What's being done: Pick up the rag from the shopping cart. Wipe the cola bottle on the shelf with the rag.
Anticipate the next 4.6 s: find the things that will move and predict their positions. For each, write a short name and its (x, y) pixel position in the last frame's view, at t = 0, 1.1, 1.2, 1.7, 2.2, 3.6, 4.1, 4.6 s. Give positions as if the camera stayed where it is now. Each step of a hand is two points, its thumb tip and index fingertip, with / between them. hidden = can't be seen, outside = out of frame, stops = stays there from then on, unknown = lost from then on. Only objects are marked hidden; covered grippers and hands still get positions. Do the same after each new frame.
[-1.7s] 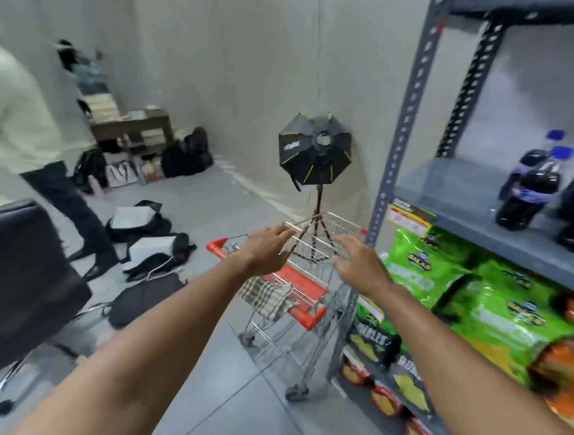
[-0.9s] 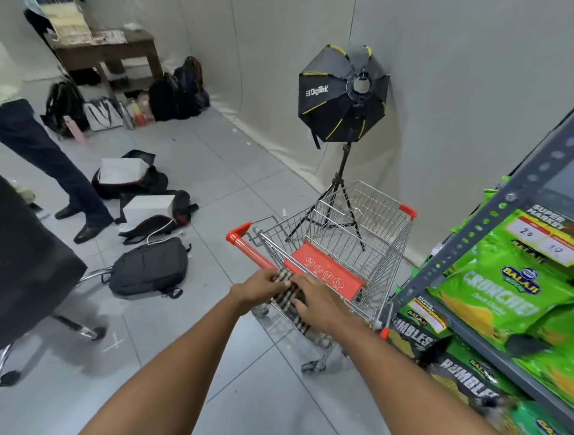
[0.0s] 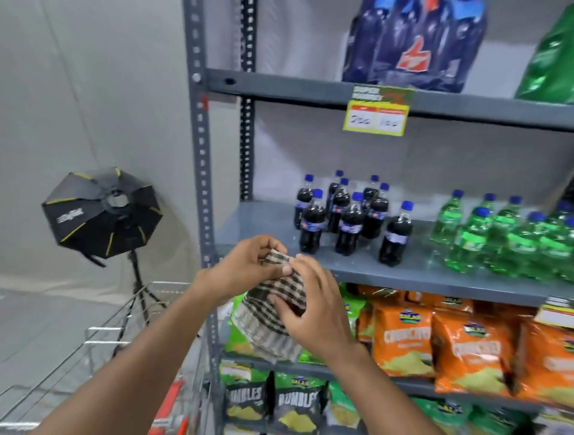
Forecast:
checkered rag: (269, 309) (368, 289) (358, 284) (332, 257) (324, 252) (323, 262) (321, 251) (318, 253)
small cola bottle: (312, 224) (312, 224) (314, 224) (315, 216) (310, 207) (313, 202) stops
left hand: (287, 271)/(283, 256) (325, 200)/(308, 189) (327, 200)/(316, 196) (323, 182)/(333, 193) (321, 166)/(330, 179) (305, 162)/(325, 174) (318, 169)/(339, 182) (313, 167)/(334, 180)
right hand: (273, 295)/(290, 260) (375, 275)/(379, 242) (366, 270)/(371, 238) (347, 228)/(340, 200) (339, 218)/(329, 190) (340, 254)/(317, 223) (343, 240)/(321, 211) (340, 241)/(321, 211)

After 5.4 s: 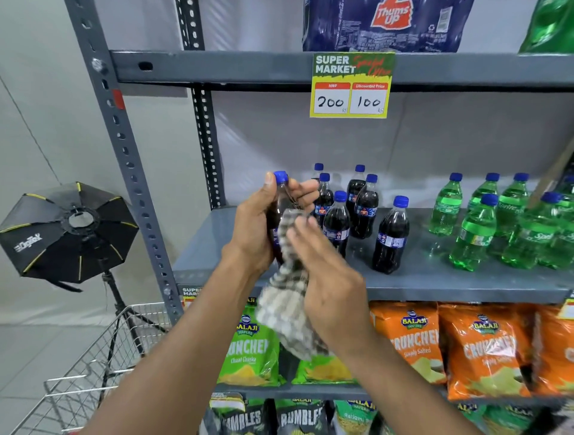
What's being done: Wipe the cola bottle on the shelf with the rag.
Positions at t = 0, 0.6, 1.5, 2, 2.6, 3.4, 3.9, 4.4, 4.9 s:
checkered rag: (287, 296) (287, 286) (336, 274) (292, 319) (335, 331) (386, 336) (423, 326) (411, 314) (401, 304)
small cola bottle: (336, 229) (336, 229) (336, 229) (336, 229) (336, 229) (336, 229) (365, 229) (403, 250) (400, 246)
left hand: (274, 175)/(302, 189) (280, 168)/(315, 183) (270, 170)/(295, 186) (271, 171)/(293, 187) (277, 198)/(289, 202) (354, 197)/(339, 172) (349, 189)/(355, 198) (382, 185)/(401, 193) (381, 176)/(400, 186)
right hand: (320, 263)/(297, 228) (324, 251)/(302, 212) (298, 300)/(276, 273) (319, 277)/(304, 244) (355, 311)/(333, 275) (409, 313)/(393, 276) (439, 304)/(427, 270) (407, 253)/(382, 230) (402, 244)/(378, 219)

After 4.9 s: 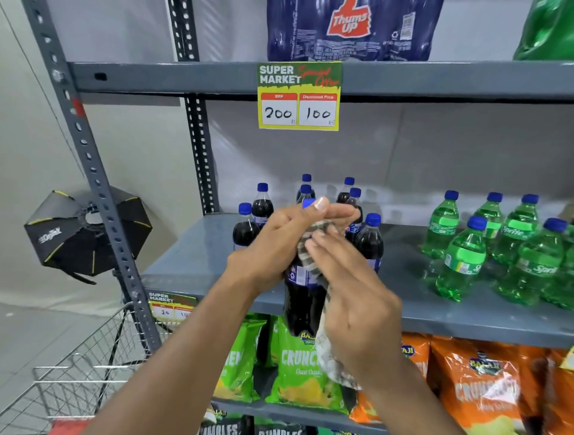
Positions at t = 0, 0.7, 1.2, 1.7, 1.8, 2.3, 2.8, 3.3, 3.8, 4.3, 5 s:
checkered rag: (326, 336) (296, 350) (282, 368) (282, 363) (330, 276) (324, 286) (285, 374) (306, 364) (343, 375) (387, 386) (505, 388)
small cola bottle: (303, 274) (283, 259) (276, 265) (277, 256) (281, 249) (288, 237) (286, 253) (291, 261) (300, 250) stops
left hand: (321, 193)/(350, 204) (282, 188)/(319, 197) (277, 190)/(314, 200) (275, 182)/(309, 191) (281, 181)/(313, 192) (289, 164)/(316, 179) (290, 174)/(322, 187) (295, 184)/(319, 201) (312, 203)/(313, 215) (317, 209)/(311, 223) (496, 234)/(483, 202)
right hand: (340, 269)/(315, 239) (315, 319)/(285, 278) (306, 310)/(281, 267) (304, 296)/(278, 260) (303, 303)/(273, 265) (308, 323)/(277, 285) (324, 304)/(312, 264) (331, 300)/(311, 264) (368, 346)/(340, 307) (418, 354)/(393, 311) (538, 355)/(522, 308)

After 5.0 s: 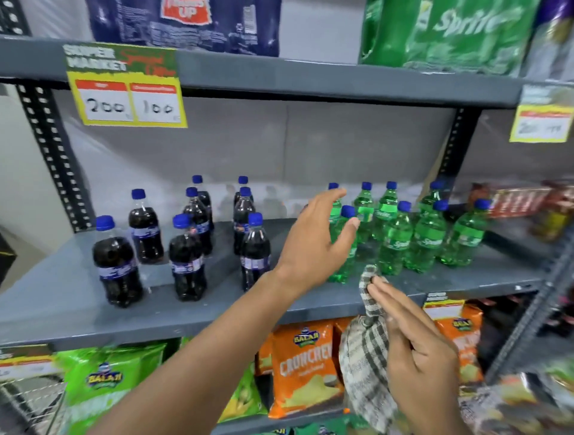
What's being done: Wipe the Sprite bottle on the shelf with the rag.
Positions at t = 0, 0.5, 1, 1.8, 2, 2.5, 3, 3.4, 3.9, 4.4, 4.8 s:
checkered rag: (366, 359) (401, 342) (391, 330) (373, 381) (382, 367) (333, 388) (342, 426) (349, 430) (395, 397) (428, 369) (426, 397)
small green Sprite bottle: (343, 246) (347, 247) (368, 246) (361, 254) (357, 267) (319, 278) (316, 293) (339, 277) (396, 268) (414, 263) (385, 249)
left hand: (354, 221)/(344, 193) (360, 207)/(367, 214) (380, 183)/(402, 202) (357, 178)/(387, 199) (366, 178)/(393, 203) (345, 175)/(366, 207) (336, 192)/(351, 224) (349, 182)/(364, 213) (399, 178)/(429, 209) (409, 172)/(441, 200) (384, 178)/(406, 199)
right hand: (390, 322)/(373, 285) (420, 314)/(406, 276) (395, 254)/(373, 228) (387, 325)/(357, 287) (390, 275)/(363, 238) (359, 289)/(329, 240) (368, 299)/(356, 254) (382, 313)/(382, 277) (415, 306)/(390, 266) (445, 277)/(424, 242) (426, 325)/(417, 290)

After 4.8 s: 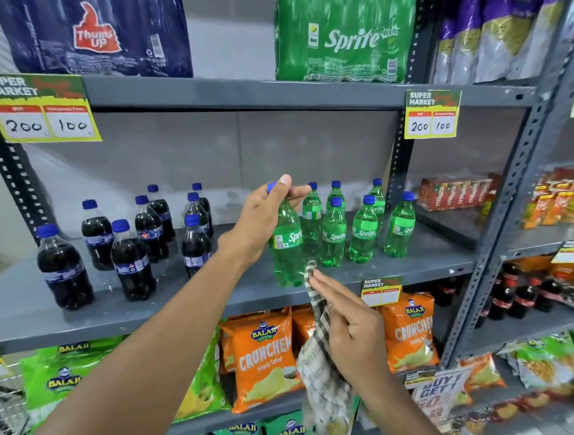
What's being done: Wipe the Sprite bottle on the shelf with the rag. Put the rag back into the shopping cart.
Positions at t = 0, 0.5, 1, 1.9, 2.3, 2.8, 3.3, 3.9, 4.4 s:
checkered rag: (321, 363) (338, 364) (339, 358) (231, 364) outside outside outside outside outside
small green Sprite bottle: (287, 238) (280, 247) (287, 246) (273, 247) hidden hidden hidden hidden hidden
left hand: (288, 176)/(307, 194) (285, 201)/(282, 221) (294, 203)/(290, 220) (213, 297)/(217, 296) outside outside outside outside outside
right hand: (332, 303)/(315, 272) (349, 305)/(336, 272) (352, 309)/(337, 277) (226, 304)/(214, 289) outside outside outside outside outside

